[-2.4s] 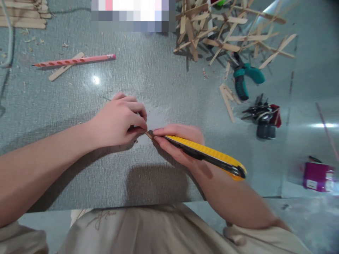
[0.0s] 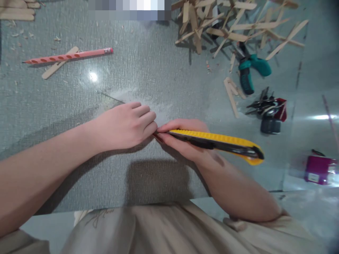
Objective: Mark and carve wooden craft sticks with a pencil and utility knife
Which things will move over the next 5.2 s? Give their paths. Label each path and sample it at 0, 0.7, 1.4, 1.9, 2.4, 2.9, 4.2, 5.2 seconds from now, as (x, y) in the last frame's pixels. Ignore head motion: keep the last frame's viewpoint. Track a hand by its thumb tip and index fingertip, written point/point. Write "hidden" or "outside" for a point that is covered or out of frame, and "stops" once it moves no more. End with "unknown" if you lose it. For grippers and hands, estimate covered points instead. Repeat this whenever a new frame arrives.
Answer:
yellow and black utility knife: (211, 141) (199, 130) (197, 131) (195, 132) (212, 119) (216, 118) (226, 150) (210, 152)
wooden craft stick: (156, 135) (165, 150) (164, 153) (166, 158) (181, 147) (178, 124) (162, 134) (157, 131)
left hand: (151, 127)/(144, 131) (159, 135)/(145, 139) (159, 136)/(149, 143) (159, 141)/(152, 147) (160, 137)/(152, 145) (157, 121)/(152, 130) (156, 132)/(149, 135) (152, 125)/(150, 132)
right hand: (157, 135)/(156, 136) (171, 140)/(172, 137) (172, 143)/(172, 140) (174, 148)/(173, 145) (188, 125)/(189, 123) (193, 121)/(192, 118) (175, 133)/(174, 133) (165, 136)/(161, 139)

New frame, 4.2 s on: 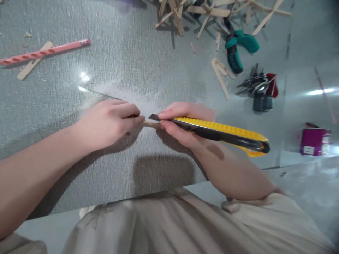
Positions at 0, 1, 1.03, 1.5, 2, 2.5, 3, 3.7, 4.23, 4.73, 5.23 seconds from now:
yellow and black utility knife: (209, 131) (196, 135) (196, 135) (194, 136) (192, 138) (203, 113) (190, 111) (188, 115) (203, 99) (215, 103) hidden
wooden craft stick: (150, 124) (145, 122) (145, 123) (145, 123) (145, 122) (154, 125) (160, 134) (159, 146) (160, 151) (155, 105) (156, 119)
left hand: (143, 123)/(138, 128) (139, 117)/(139, 125) (139, 117)/(140, 124) (137, 117)/(138, 124) (136, 118)/(138, 123) (140, 117)/(137, 122) (149, 128)/(137, 134) (150, 135)/(134, 142) (145, 138)/(137, 146) (142, 116)/(145, 121) (139, 122)/(144, 122)
right hand: (161, 121)/(160, 121) (152, 126)/(150, 130) (152, 127)/(150, 130) (153, 128)/(149, 130) (150, 130)/(145, 133) (157, 117)/(161, 117) (158, 124)/(164, 121) (160, 139)/(163, 132) (172, 117)/(173, 113) (182, 99)/(179, 105) unknown

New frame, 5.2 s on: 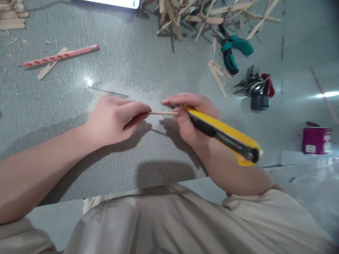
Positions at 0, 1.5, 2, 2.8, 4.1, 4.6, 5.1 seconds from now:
yellow and black utility knife: hidden (207, 144) (190, 139) (184, 133) (176, 133) (178, 133) (180, 133)
wooden craft stick: (158, 113) (149, 102) (150, 106) (148, 108) (139, 114) stops
left hand: (143, 115)/(147, 116) (146, 113)/(147, 109) (149, 117)/(144, 114) (144, 113)/(145, 107) (137, 125)/(149, 105) stops

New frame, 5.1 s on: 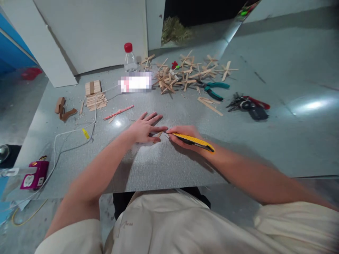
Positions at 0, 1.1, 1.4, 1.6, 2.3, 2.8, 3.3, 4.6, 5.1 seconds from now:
yellow and black utility knife: (191, 140) (187, 134) (188, 133) (187, 132) (183, 134) (185, 133) (190, 131) (185, 137) (186, 136)

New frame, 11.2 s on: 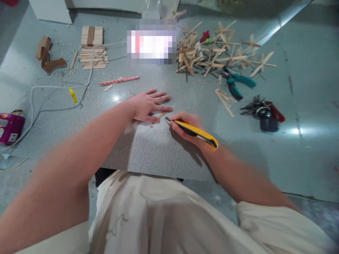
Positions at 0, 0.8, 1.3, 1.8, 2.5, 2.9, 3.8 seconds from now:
yellow and black utility knife: (193, 131) (207, 118) (204, 116) (200, 124) (178, 130) (178, 132) (175, 133)
left hand: (158, 122)/(171, 111) (159, 122)/(153, 117) (152, 115)/(150, 118) (152, 117)/(150, 120) (156, 120)/(156, 121) (158, 121)/(156, 123) (157, 122)/(155, 124)
right hand: (170, 123)/(170, 123) (183, 108)/(186, 108) (185, 113)/(190, 107) (199, 131)/(195, 120) (180, 138)/(175, 122) (180, 141)/(174, 124) (178, 142)/(173, 127)

